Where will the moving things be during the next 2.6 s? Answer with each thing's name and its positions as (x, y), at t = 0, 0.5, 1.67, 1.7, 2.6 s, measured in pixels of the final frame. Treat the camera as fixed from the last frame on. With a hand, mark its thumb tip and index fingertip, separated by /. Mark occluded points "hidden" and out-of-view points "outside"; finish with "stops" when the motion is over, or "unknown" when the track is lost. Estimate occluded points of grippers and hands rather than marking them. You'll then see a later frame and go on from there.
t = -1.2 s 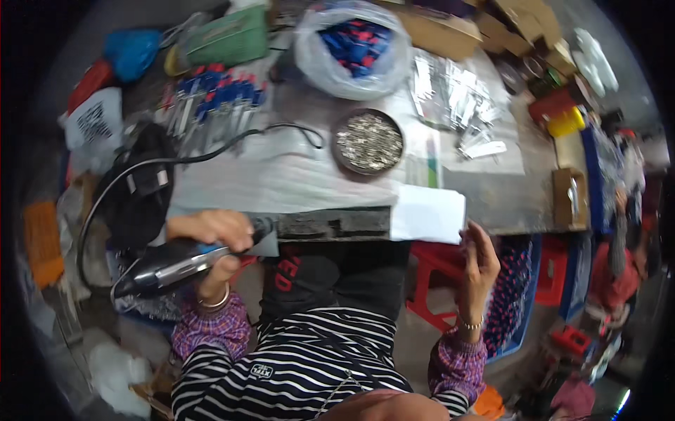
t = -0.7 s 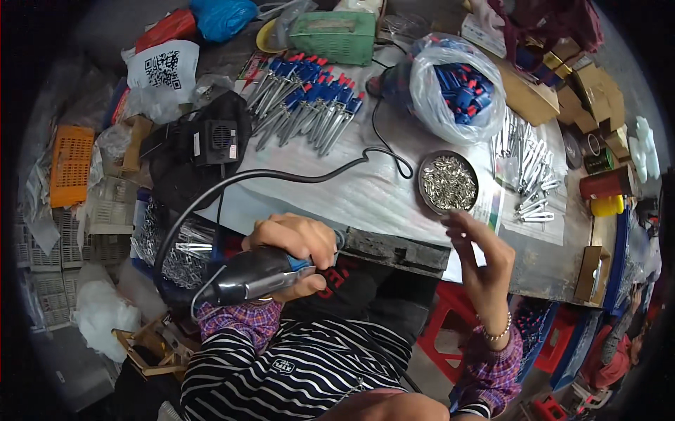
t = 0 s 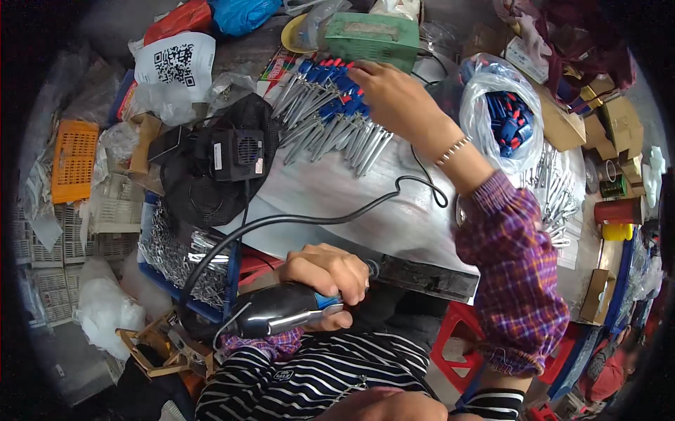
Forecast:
black corded electric screwdriver: (293, 305) (287, 305) (315, 263) (307, 259) (308, 246)
left hand: (354, 324)/(333, 290) (345, 327)/(326, 290) (308, 259)/(304, 246) (305, 248)/(301, 244) (320, 230)/(311, 218)
right hand: (372, 100)/(351, 73) (356, 96)/(353, 84) (599, 315)/(598, 296) (597, 322)/(597, 303) (573, 337)/(571, 321)

